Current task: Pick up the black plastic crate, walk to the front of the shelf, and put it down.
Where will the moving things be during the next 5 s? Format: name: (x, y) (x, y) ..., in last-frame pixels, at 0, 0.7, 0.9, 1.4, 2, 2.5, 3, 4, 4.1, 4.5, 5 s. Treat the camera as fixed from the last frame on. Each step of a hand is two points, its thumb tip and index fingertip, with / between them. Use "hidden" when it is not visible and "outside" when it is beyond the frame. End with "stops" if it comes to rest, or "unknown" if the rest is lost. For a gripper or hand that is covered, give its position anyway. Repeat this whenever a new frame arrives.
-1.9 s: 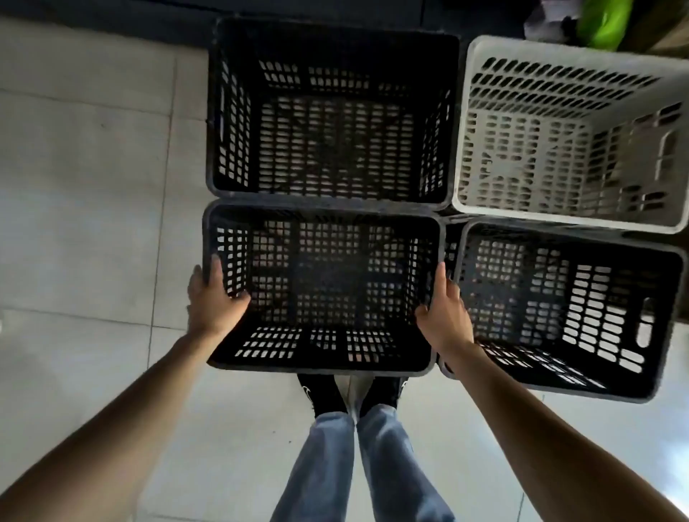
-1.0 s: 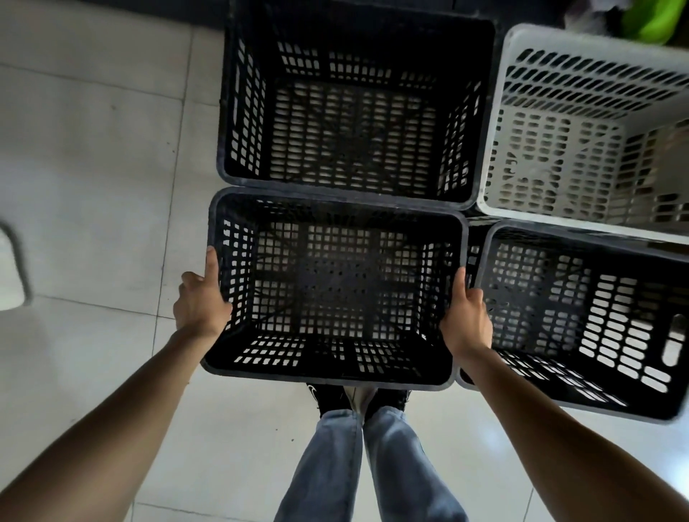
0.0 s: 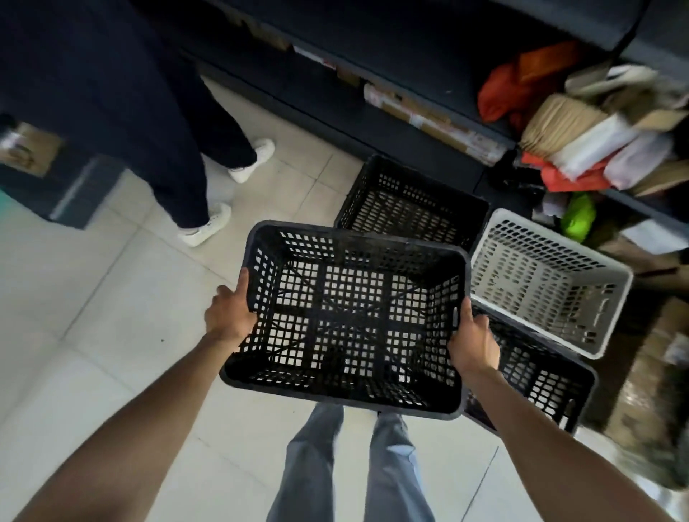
black plastic crate with square holes: (350, 317) (237, 440) outside outside outside outside outside outside outside outside outside
left hand: (255, 312)/(243, 268) outside outside outside outside outside outside outside outside outside outside
right hand: (465, 340)/(471, 299) (324, 368)/(297, 321) (207, 462)/(159, 427) outside outside outside outside outside outside outside outside

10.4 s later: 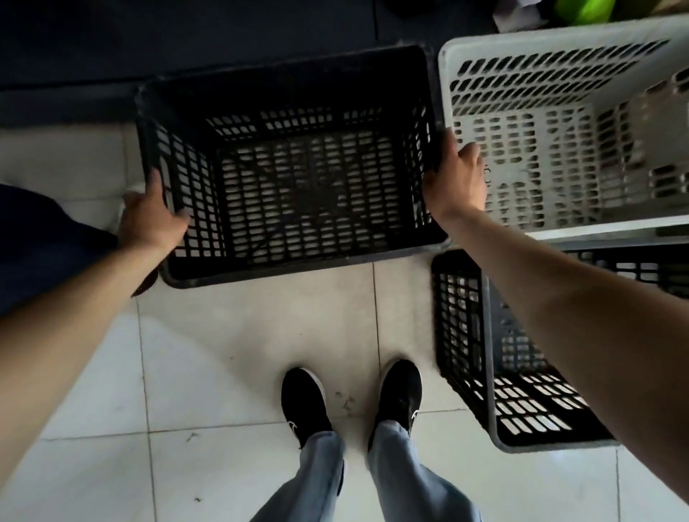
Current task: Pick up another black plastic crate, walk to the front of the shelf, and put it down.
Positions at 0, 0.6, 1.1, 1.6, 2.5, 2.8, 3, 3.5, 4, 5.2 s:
black plastic crate with slotted holes: (296, 172) (306, 263) (331, 385) outside hidden hidden hidden hidden hidden outside
left hand: (183, 212)/(155, 169) (157, 306)/(141, 245) (59, 427)/(49, 320) unknown
right hand: (442, 176)/(447, 128) (449, 280)/(464, 222) (599, 452)/(639, 363) unknown

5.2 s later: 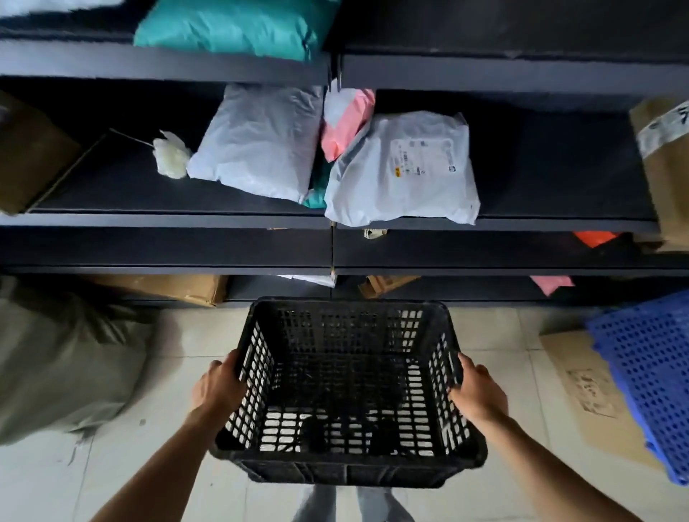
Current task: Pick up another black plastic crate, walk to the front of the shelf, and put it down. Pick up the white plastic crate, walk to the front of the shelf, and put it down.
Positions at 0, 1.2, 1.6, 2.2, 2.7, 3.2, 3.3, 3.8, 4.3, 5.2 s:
black plastic crate with slotted holes: (347, 393) (336, 354) (334, 356) (334, 356) (334, 356) hidden hidden hidden hidden hidden
left hand: (243, 381)/(243, 353) (246, 372)/(246, 357) (263, 366)/(257, 343) (361, 381)/(364, 353) outside/(641, 514) outside outside outside unknown
right hand: (453, 387)/(459, 352) (421, 376)/(425, 345) (410, 372)/(417, 346) (426, 414)/(432, 387) outside outside outside unknown

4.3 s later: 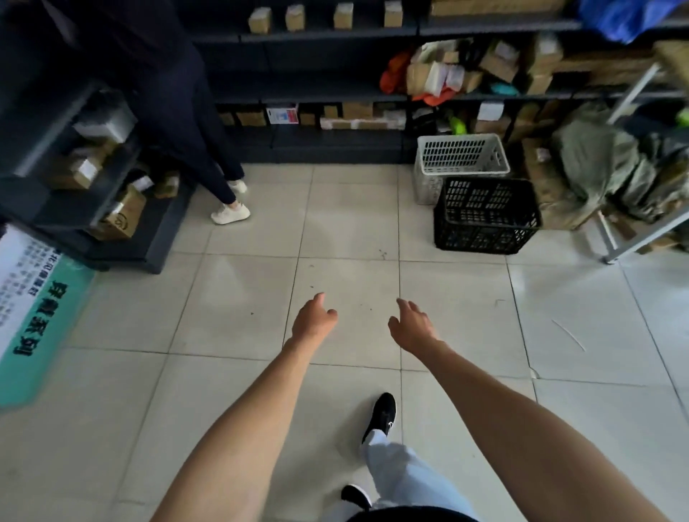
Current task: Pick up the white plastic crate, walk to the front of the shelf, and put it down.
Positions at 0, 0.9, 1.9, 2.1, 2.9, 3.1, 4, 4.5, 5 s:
white plastic crate: (460, 160) (460, 160) (460, 160) (460, 160) (460, 160) (459, 159) (462, 147) (489, 108) (532, 91)
left hand: (330, 310)/(323, 294) (364, 180)/(362, 175) (437, 118)/(432, 115) (449, 119)/(442, 118) (431, 149)/(422, 143) (430, 153)/(421, 144) (424, 137)/(421, 125) (446, 93)/(445, 75) (487, 58)/(486, 46)
right hand: (394, 319)/(400, 302) (404, 176)/(413, 171) (471, 104)/(476, 103) (478, 112)/(482, 113) (494, 148)/(501, 143) (500, 154)/(505, 147) (505, 143)/(507, 128) (543, 108)/(549, 87) (608, 88)/(616, 72)

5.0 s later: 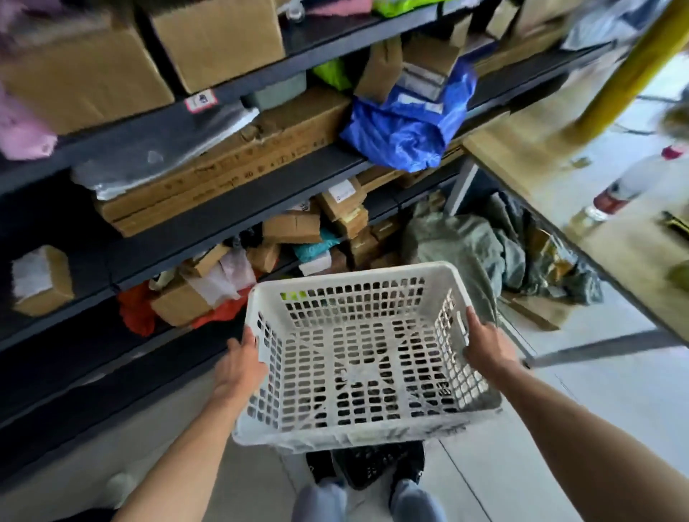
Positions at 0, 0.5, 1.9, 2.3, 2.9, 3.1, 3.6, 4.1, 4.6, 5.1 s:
white plastic crate: (364, 358) (421, 411) outside outside hidden hidden hidden hidden hidden hidden
left hand: (257, 360)/(245, 324) (328, 332)/(335, 296) outside unknown
right hand: (479, 348)/(472, 302) (553, 504)/(578, 462) unknown

